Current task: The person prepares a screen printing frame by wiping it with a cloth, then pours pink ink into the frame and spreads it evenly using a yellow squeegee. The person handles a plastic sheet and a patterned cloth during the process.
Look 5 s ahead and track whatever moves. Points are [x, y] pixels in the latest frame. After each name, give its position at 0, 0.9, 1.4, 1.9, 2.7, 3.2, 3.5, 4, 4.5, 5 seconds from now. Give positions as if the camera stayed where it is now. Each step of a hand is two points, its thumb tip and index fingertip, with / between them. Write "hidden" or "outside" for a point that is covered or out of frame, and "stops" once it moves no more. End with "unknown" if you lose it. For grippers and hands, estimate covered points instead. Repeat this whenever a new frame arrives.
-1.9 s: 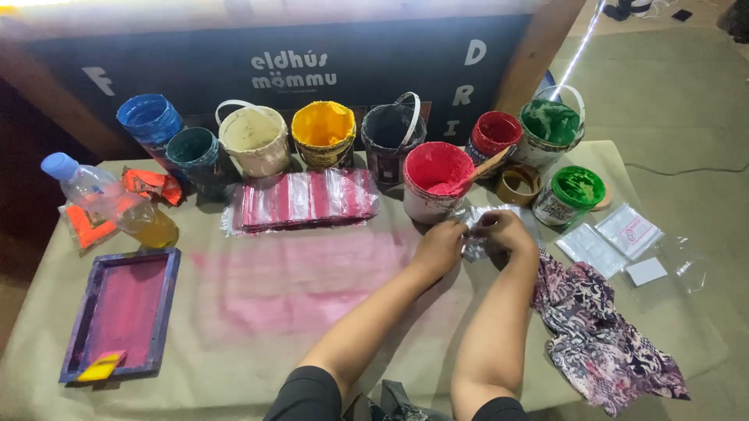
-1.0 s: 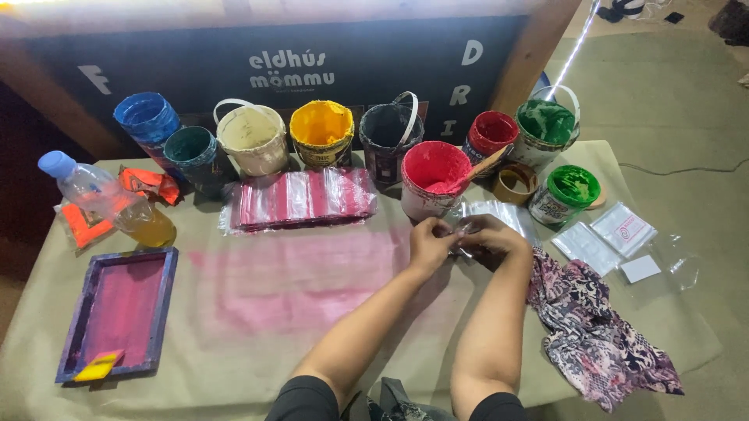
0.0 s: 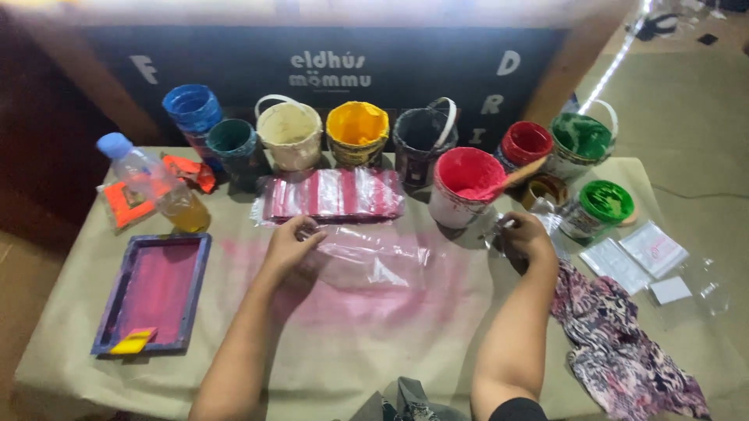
clear plastic sheet: [372, 255] [325, 265] [329, 262] [329, 228] [330, 264] [326, 264] [326, 266] [326, 265] [324, 266] [312, 266]
left hand: [327, 235]/[320, 228] [279, 254]/[282, 237] [275, 258]/[279, 253] [259, 242]/[262, 228] [272, 264]/[279, 253] [262, 261]/[269, 253] [262, 257]/[267, 250] [269, 259]/[268, 249] [261, 256]/[267, 248] [254, 249]/[257, 235]
right hand: [498, 237]/[492, 228] [394, 258]/[379, 235] [402, 266]/[384, 243] [417, 215]/[404, 211] [413, 266]/[399, 262] [397, 268]/[397, 260] [397, 271]/[393, 260] [391, 259]/[397, 256] [389, 259]/[399, 257] [378, 250]/[391, 259]

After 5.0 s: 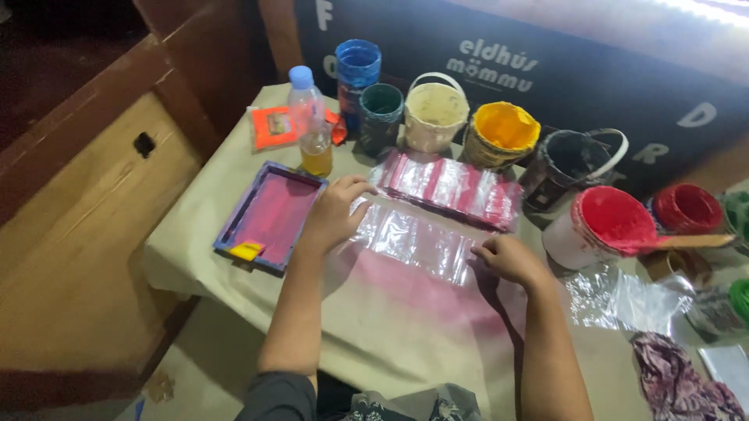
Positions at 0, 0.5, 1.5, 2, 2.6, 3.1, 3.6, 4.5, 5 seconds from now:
yellow squeegee: [246, 250] [249, 247] [299, 210] [316, 196] [341, 167] [338, 171] [336, 173] [339, 168] [332, 166]
left hand: [367, 206]/[376, 195] [249, 271]/[253, 252] [287, 221]/[287, 217] [291, 213]/[282, 205] [231, 240]/[225, 230] [230, 265]/[212, 229] [249, 263]/[218, 226] [255, 248]/[241, 221] [252, 248]/[241, 222]
right hand: [474, 251]/[482, 265] [402, 275]/[388, 266] [309, 224]/[309, 214] [321, 204]/[324, 199] [346, 168]/[344, 162] [340, 176]/[338, 174] [334, 185]/[334, 177] [343, 177]/[339, 178] [339, 170]/[331, 169]

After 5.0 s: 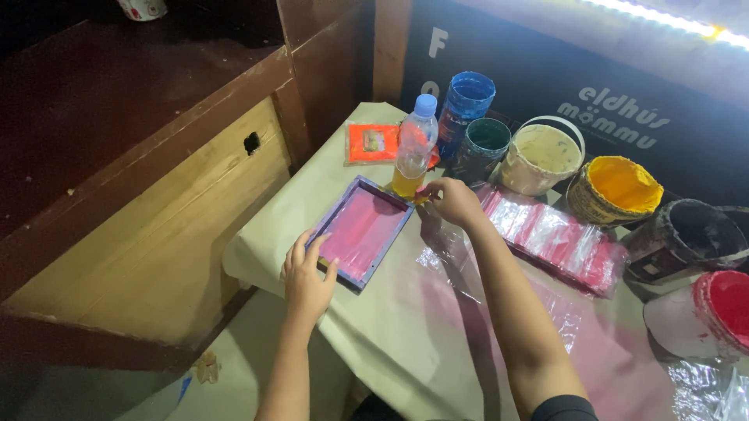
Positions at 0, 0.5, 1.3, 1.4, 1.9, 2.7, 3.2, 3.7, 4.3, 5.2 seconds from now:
left hand: [336, 264]/[330, 236] [334, 261]/[329, 236] [503, 341]/[522, 328] [535, 363]/[557, 357] [605, 406]/[630, 410] [577, 320]/[585, 302] [597, 332]/[619, 336] [604, 369]/[609, 348] [598, 364]/[597, 357] [614, 363]/[620, 363]
right hand: [429, 200]/[420, 198] [438, 194]/[425, 193] [544, 333]/[536, 302] [580, 360]/[586, 333] outside [634, 366]/[633, 347] [604, 364]/[602, 357] [596, 371]/[592, 361] [593, 370]/[580, 354] [601, 368]/[595, 371]

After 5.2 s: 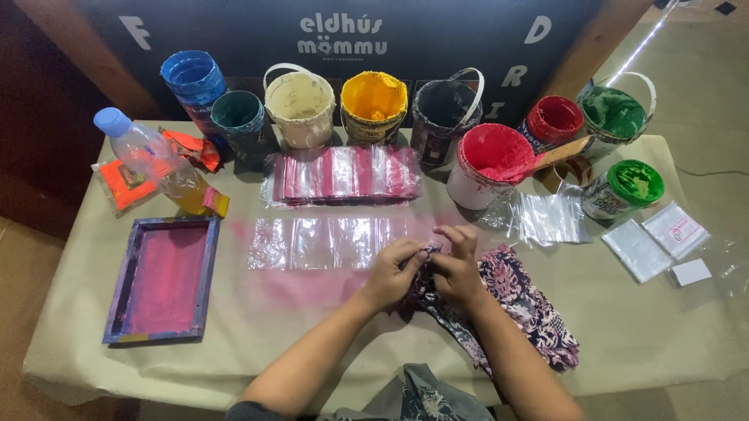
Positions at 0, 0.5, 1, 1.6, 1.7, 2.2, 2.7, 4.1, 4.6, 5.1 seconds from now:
left hand: [429, 253]/[435, 249] [417, 249]/[423, 260] [424, 252]/[436, 244] [425, 258]/[434, 253] [427, 259]/[435, 253] [415, 245]/[427, 227] [422, 251]/[430, 246] [414, 250]/[423, 251] [396, 225]/[408, 223] [417, 249]/[418, 262]
right hand: [433, 259]/[431, 264] [421, 277]/[418, 272] [441, 261]/[430, 259] [441, 267]/[422, 257] [436, 269]/[420, 261] [434, 271]/[426, 278] [424, 289]/[417, 290] [414, 298]/[414, 292] [440, 275]/[428, 272] [437, 275]/[427, 277]

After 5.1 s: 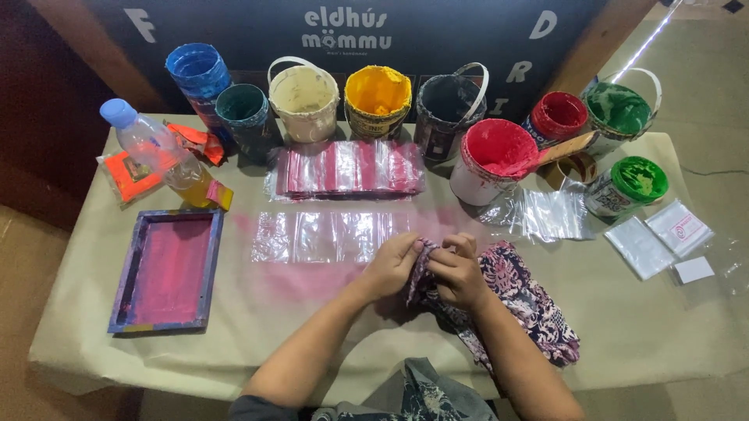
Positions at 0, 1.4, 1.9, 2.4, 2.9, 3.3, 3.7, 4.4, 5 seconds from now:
left hand: [420, 244]/[420, 256] [423, 240]/[423, 247] [429, 259]/[422, 256] [426, 247]/[423, 251] [400, 220]/[414, 215] [423, 245]/[425, 245] [415, 239]/[420, 246] [413, 243]/[422, 229] [422, 244]/[422, 241]
right hand: [439, 270]/[429, 271] [417, 286]/[415, 282] [424, 284]/[418, 276] [410, 281]/[411, 277] [431, 271]/[414, 252] [428, 279]/[419, 267] [418, 289]/[411, 280] [442, 267]/[426, 263] [433, 278]/[424, 276]

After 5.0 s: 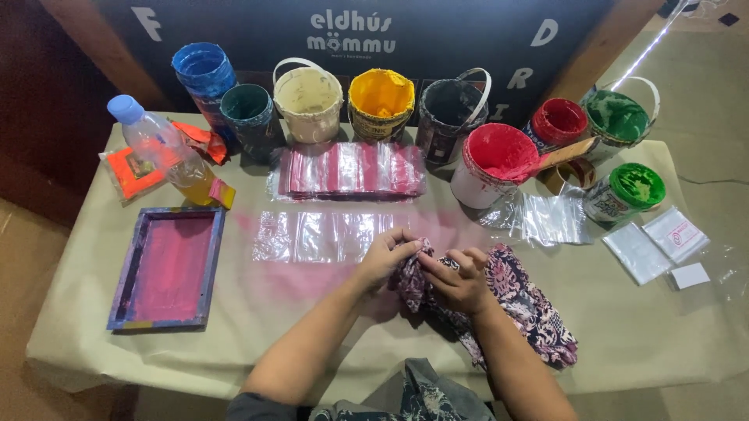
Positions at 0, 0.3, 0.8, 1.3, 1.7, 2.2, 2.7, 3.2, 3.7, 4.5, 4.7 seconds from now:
left hand: [424, 244]/[424, 241] [429, 252]/[427, 240] [420, 237]/[422, 239] [425, 236]/[427, 233] [424, 240]/[423, 239] [416, 229]/[418, 227] [425, 244]/[422, 241] [419, 233]/[416, 229] [428, 260]/[427, 249] [419, 235]/[421, 233] [435, 254]/[430, 245]
right hand: [434, 277]/[425, 275] [443, 273]/[434, 268] [435, 275]/[425, 270] [453, 262]/[430, 244] [445, 264]/[424, 257] [443, 270]/[421, 260] [446, 275]/[420, 264] [439, 276]/[417, 264] [435, 279]/[425, 277] [435, 274]/[422, 268] [443, 265]/[429, 261]

